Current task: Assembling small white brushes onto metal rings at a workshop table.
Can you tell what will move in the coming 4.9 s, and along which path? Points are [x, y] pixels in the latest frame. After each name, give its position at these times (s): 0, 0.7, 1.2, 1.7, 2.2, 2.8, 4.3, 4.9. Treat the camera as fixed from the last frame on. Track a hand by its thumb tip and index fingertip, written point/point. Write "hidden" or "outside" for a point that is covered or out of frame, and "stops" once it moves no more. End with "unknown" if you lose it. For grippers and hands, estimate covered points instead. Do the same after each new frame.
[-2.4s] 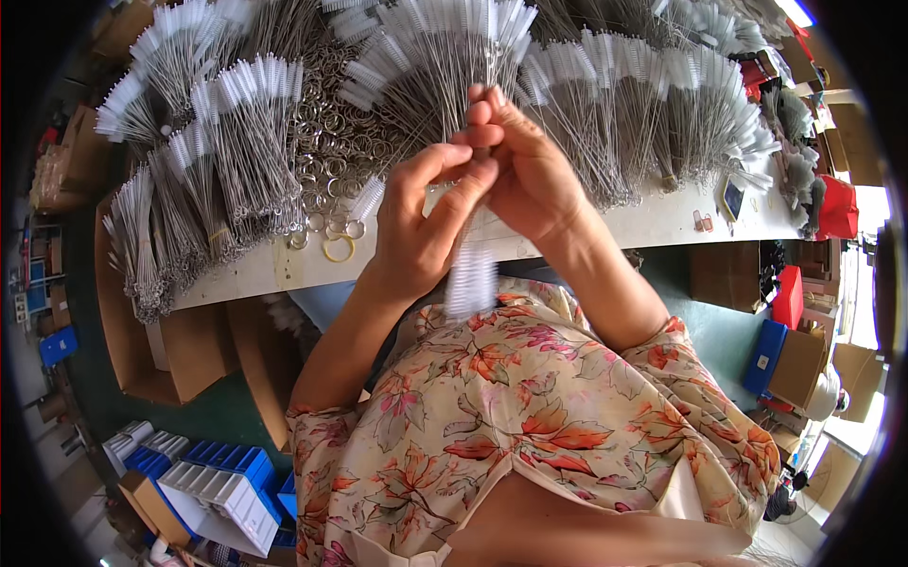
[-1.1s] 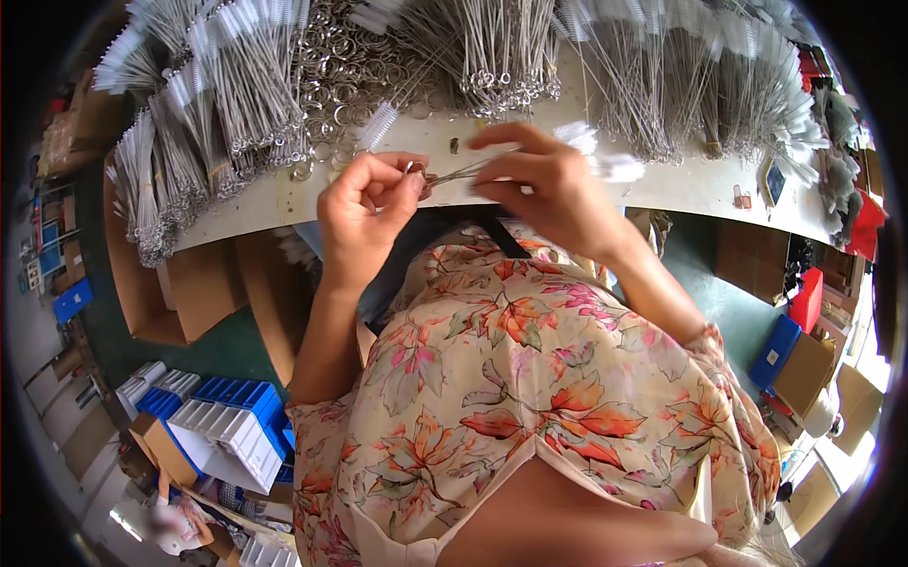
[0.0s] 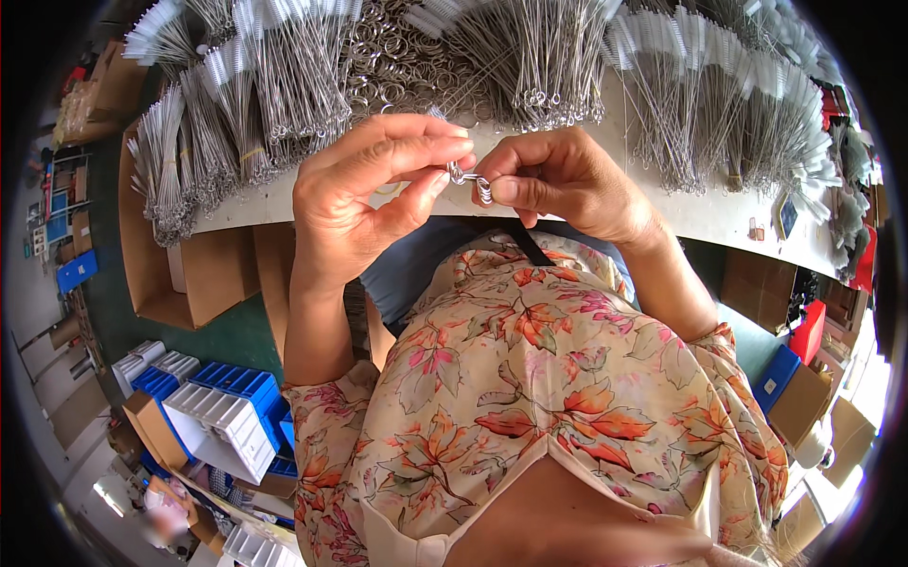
bunch of white wire brushes: [504, 198] [494, 186] [471, 149] [478, 150] [412, 135] [168, 262] hidden hidden
metal ring with white brushes: [457, 173] [461, 129] [442, 105] [426, 98] [389, 41] [113, 256] hidden hidden
left hand: [430, 171]/[458, 142] [417, 128]/[434, 56] [414, 86]/[442, 75] [415, 84]/[443, 84] [333, 36]/[384, 18] [55, 263]/[66, 241] outside outside
right hand: [493, 186]/[481, 189] [489, 145]/[473, 124] [499, 130]/[486, 131] [483, 109]/[472, 108] [434, 107]/[438, 84] [468, 169]/[458, 157] [576, 102]/[564, 88] outside

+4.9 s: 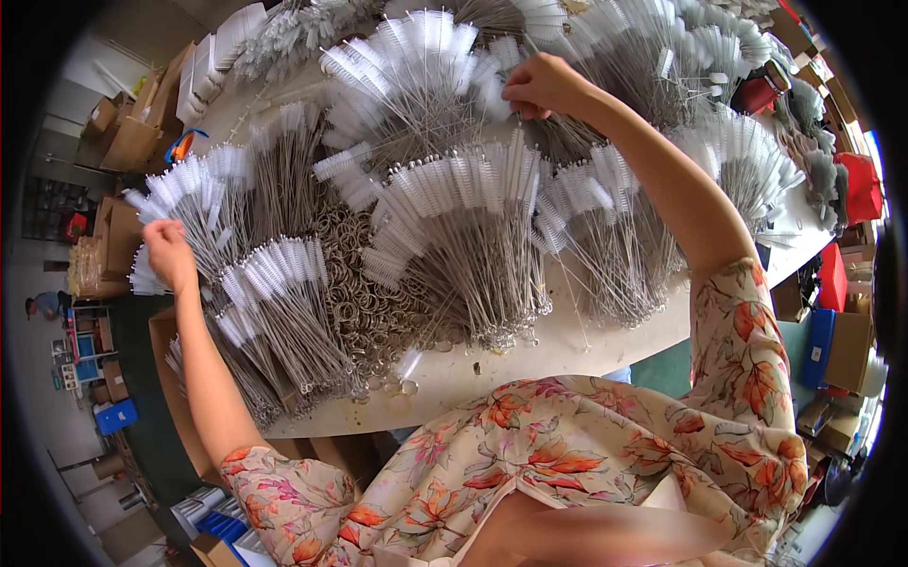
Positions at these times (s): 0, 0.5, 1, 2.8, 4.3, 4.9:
bunch of white wire brushes: hidden hidden [179, 146] [370, 288] [592, 314] [476, 430]
metal split ring: hidden hidden hidden hidden [408, 377] [426, 413]
left hand: [172, 219]/[170, 219] [282, 176]/[273, 182] [205, 152]/[205, 149] [417, 302]/[412, 262] [411, 384]/[406, 382] [411, 414]/[407, 400]
right hand: [506, 97]/[510, 100] [494, 61]/[500, 65] [562, 66]/[567, 65] [594, 68]/[519, 69] [535, 348]/[535, 343] [438, 438]/[432, 433]

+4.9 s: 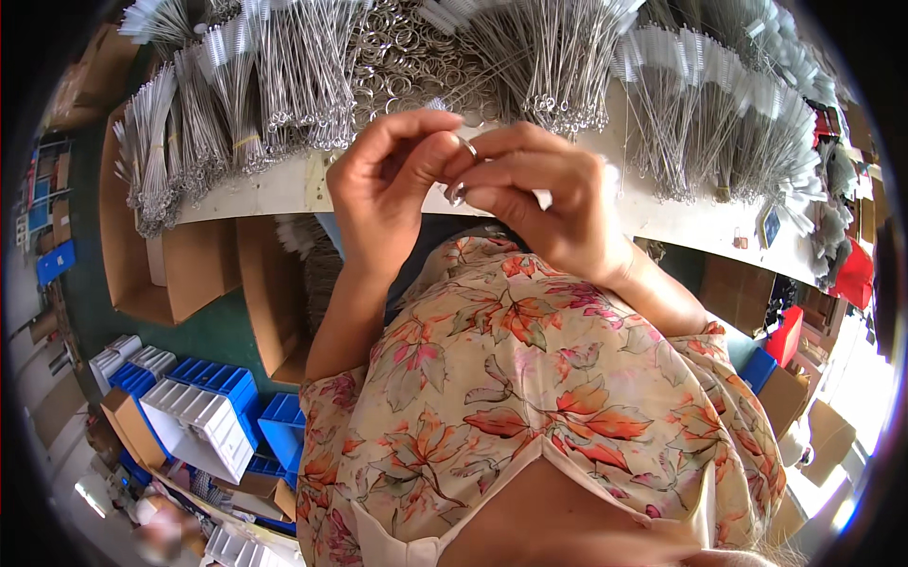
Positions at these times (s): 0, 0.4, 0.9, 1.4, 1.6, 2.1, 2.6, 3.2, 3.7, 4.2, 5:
bunch of white wire brushes: [539, 187] [585, 159] [470, 152] [464, 165] [461, 166] [460, 169] [466, 173] [488, 169] [550, 184] [540, 183] [540, 183]
metal split ring: [467, 147] [470, 181] [451, 133] [448, 155] [443, 154] [444, 159] [434, 154] [431, 150] [471, 200] [464, 192] [464, 192]
left hand: [444, 140]/[446, 120] [457, 194]/[471, 150] [443, 155]/[434, 102] [433, 171]/[435, 122] [431, 168]/[430, 117] [430, 170]/[431, 126] [419, 165]/[422, 117] [420, 157]/[423, 114] [159, 114]/[160, 109] [195, 99]/[192, 112] [306, 27]/[291, 31]
right hand: [475, 186]/[465, 180] [484, 214]/[475, 204] [480, 131]/[463, 136] [476, 162]/[466, 168] [472, 160]/[462, 166] [466, 153]/[452, 155] [464, 165]/[451, 170] [465, 150]/[447, 145] [508, 204]/[493, 192] [484, 89]/[471, 80] outside

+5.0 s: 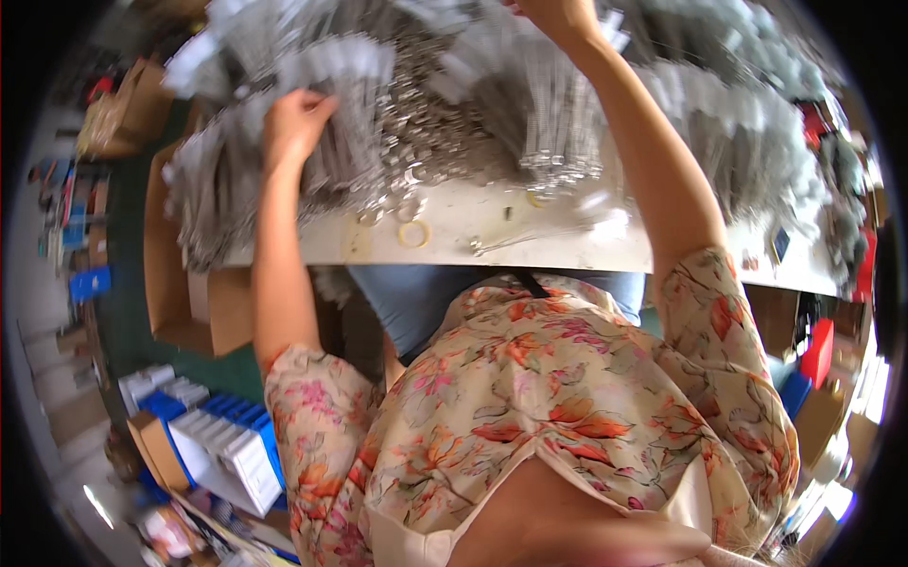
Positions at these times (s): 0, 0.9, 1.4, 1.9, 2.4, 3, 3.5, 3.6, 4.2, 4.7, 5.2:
bunch of white wire brushes: [550, 235] [550, 235] [550, 235] [550, 235] [550, 235] [550, 235] [550, 235] [550, 235] [550, 235] [527, 224] [469, 229]
metal split ring: [477, 245] [477, 245] [477, 245] [477, 245] [477, 245] [477, 245] [477, 245] [477, 245] [470, 239] [463, 234] [463, 225]
bunch of white wire brushes: hidden hidden hidden hidden hidden [471, 100] [544, 160] [501, 171] [557, 273] [570, 239] [524, 256]
left hand: [332, 101]/[319, 104] [303, 116]/[294, 121] [296, 114]/[298, 125] [279, 139]/[283, 120] [307, 129]/[330, 120] [484, 129]/[478, 103] [499, 182]/[505, 156] [497, 184]/[412, 55] [538, 279]/[521, 238] [464, 234]/[454, 242] [449, 222]/[463, 206]
right hand: outside [638, 124]/[647, 127] [649, 127]/[644, 126] [785, 136]/[785, 141] [810, 146]/[808, 137] [473, 112]/[451, 102] [555, 103]/[530, 113] [508, 165]/[493, 176] [550, 266]/[551, 281] [509, 256]/[507, 249] [498, 234]/[490, 243]

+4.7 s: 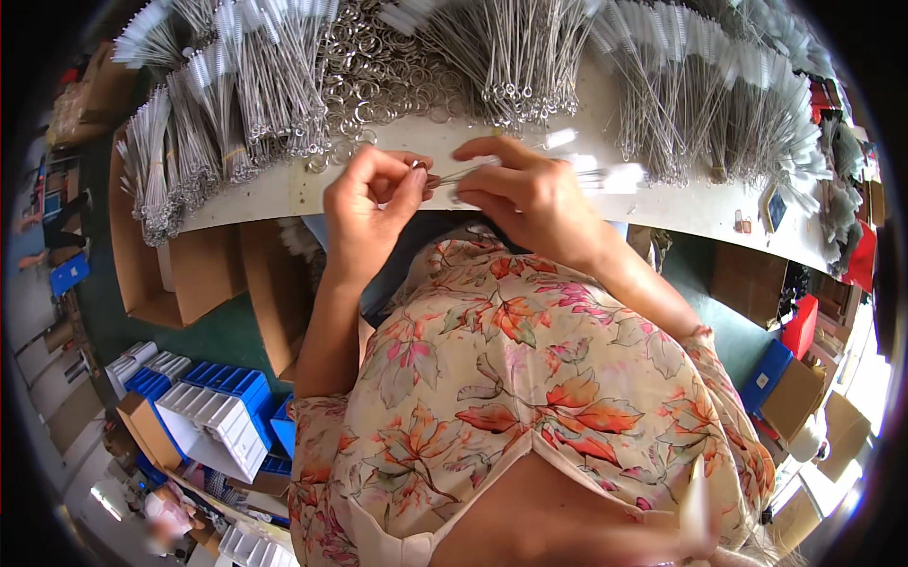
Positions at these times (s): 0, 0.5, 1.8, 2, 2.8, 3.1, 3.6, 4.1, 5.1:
bunch of white wire brushes: [497, 162] [422, 165] [396, 135] [398, 139] [273, 190] hidden hidden hidden hidden
metal split ring: [418, 172] [407, 159] [396, 90] [404, 102] [215, 146] hidden hidden hidden hidden
bunch of white wire brushes: [546, 180] [488, 197] [413, 130] [407, 133] [263, 209] hidden hidden hidden hidden
left hand: [421, 173]/[409, 182] [394, 156]/[409, 136] [379, 53]/[400, 72] [381, 83]/[386, 70] [192, 128]/[227, 99] [266, 250]/[273, 255] [353, 231]/[345, 227] [151, 78]/[174, 69] outside
right hand: [474, 197]/[471, 189] [456, 171]/[448, 182] [447, 101]/[437, 97] [437, 99]/[427, 96] [356, 160]/[353, 142] [429, 188]/[426, 177] [435, 196]/[430, 190] [458, 172]/[454, 167] outside

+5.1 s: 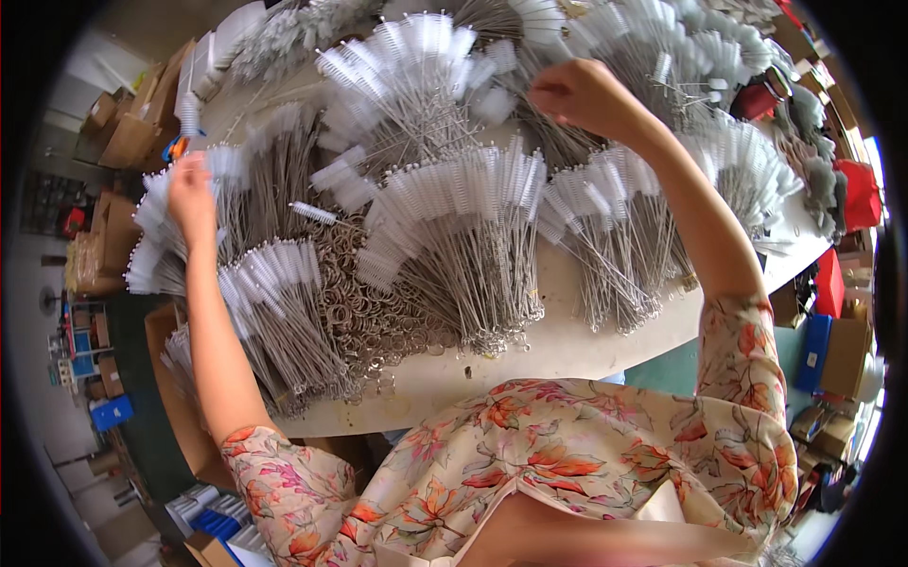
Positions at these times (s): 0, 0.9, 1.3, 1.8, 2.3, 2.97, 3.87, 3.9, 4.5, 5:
bunch of white wire brushes: [189, 149] [226, 187] [138, 200] [194, 349] [245, 408] [280, 425] [460, 421] [484, 418] [566, 363] [594, 339]
left hand: [198, 159]/[200, 155] [240, 185]/[235, 190] [163, 192]/[160, 182] [211, 365]/[209, 337] [252, 417]/[263, 397] [287, 437]/[302, 424] [482, 382]/[466, 377] [501, 385]/[483, 382] [498, 407]/[485, 391] [417, 414]/[409, 412]
right hand: [541, 97]/[540, 97] [657, 44]/[668, 46] [639, 77]/[664, 76] [648, 20]/[652, 26] [616, 68]/[627, 62] [536, 56]/[545, 53] [504, 364]/[476, 351] [508, 356]/[481, 352] [515, 376]/[516, 375] [528, 359]/[534, 356]

